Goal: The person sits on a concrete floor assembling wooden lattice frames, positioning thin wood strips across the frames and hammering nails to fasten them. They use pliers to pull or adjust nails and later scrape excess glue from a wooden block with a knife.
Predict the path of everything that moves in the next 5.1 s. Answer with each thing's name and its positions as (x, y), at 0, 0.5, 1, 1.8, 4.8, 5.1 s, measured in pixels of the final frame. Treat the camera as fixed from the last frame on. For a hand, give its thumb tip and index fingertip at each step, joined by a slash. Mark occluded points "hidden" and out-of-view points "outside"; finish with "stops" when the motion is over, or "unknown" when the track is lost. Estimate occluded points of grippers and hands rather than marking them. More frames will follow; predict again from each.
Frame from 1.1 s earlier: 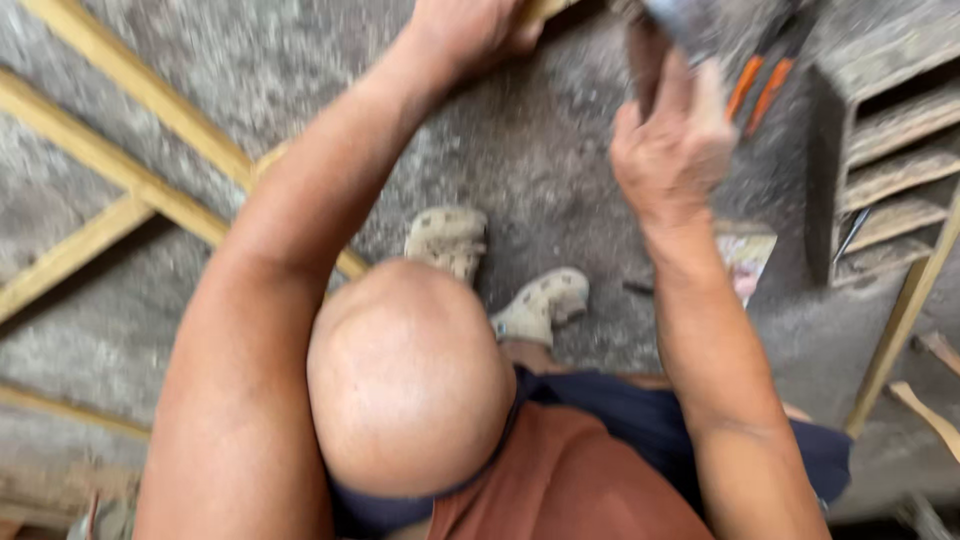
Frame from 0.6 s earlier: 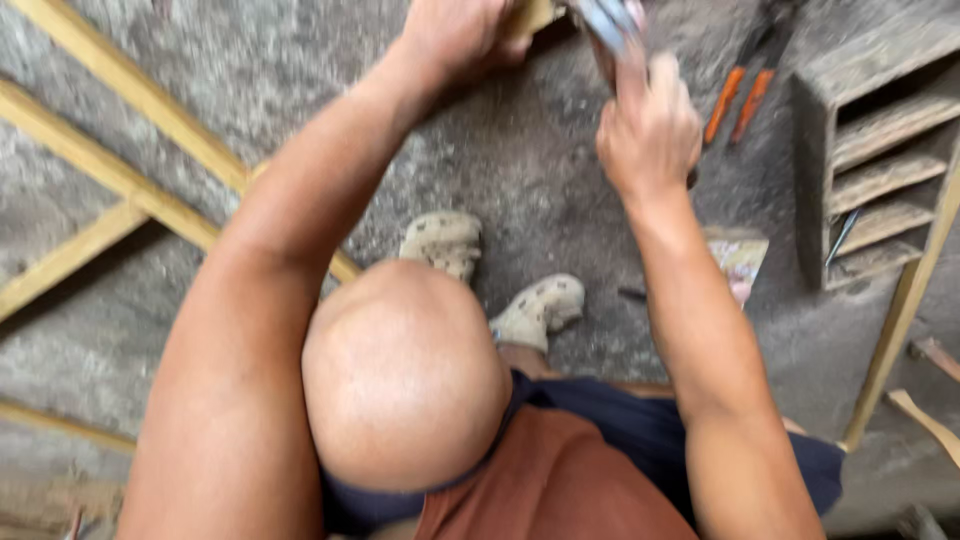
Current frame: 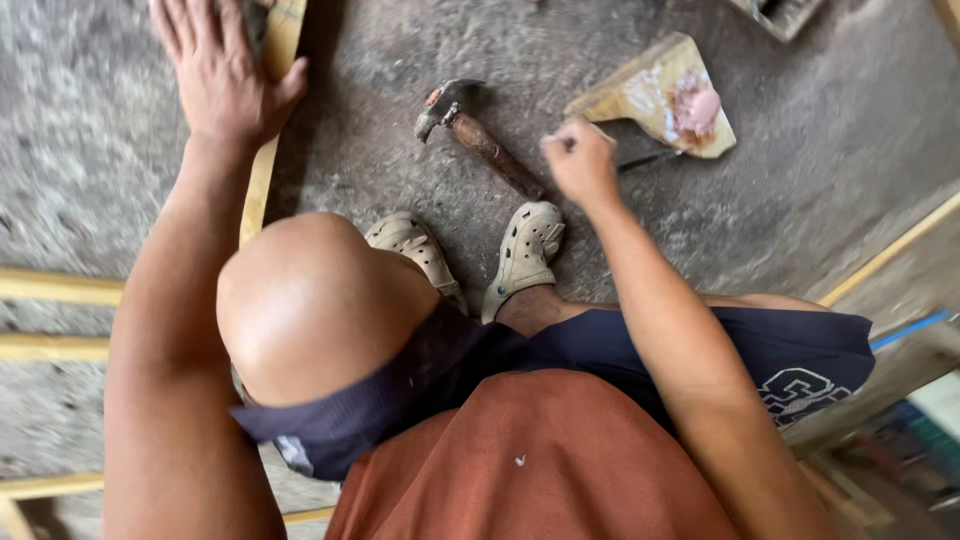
wooden block with pink putty: (663, 99) (663, 99) (663, 99) (678, 126) (709, 144) (669, 134)
small metal knife: (646, 159) (631, 173) (861, 185) (646, 204) (642, 206) (624, 186)
left hand: (298, 75)/outside (286, 64)/outside (201, 12)/outside (561, 129)/(583, 62) (623, 77)/(650, 61) (579, 133)/(587, 79)
right hand: (549, 142)/(561, 143) (629, 154)/(640, 153) (887, 211)/(890, 202) (691, 219)/(691, 198) (689, 216)/(688, 211) (660, 209)/(668, 198)

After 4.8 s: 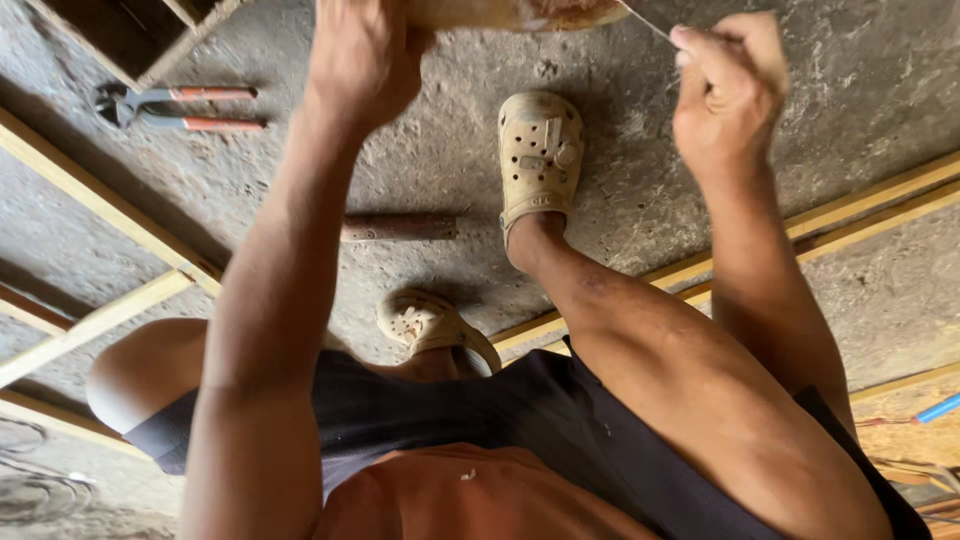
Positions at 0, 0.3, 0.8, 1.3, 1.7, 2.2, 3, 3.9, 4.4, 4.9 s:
wooden block with pink putty: (518, 9) (484, 39) (507, 35) (507, 32) (513, 36) (504, 37) (516, 42) stops
small metal knife: (669, 39) (617, 47) (587, 71) (596, 72) (623, 62) (646, 22) (640, 60) (646, 50) (621, 67) (675, 53)
left hand: (413, 23)/outside (445, 106)/(411, 48) (481, 125)/(432, 77) (484, 126)/(435, 75) (486, 135)/(432, 83) (484, 135)/(421, 82) (462, 102)/(465, 74) (470, 111)/(435, 83) (464, 111)/(433, 80) (464, 119)/(431, 86)
right hand: (686, 36)/(671, 35) (633, 68)/(622, 51) (602, 102)/(603, 73) (616, 83)/(618, 53) (644, 90)/(626, 66) (663, 65)/(655, 13) (654, 108)/(652, 70) (659, 72)/(638, 74) (629, 104)/(630, 67) (692, 84)/(685, 112)

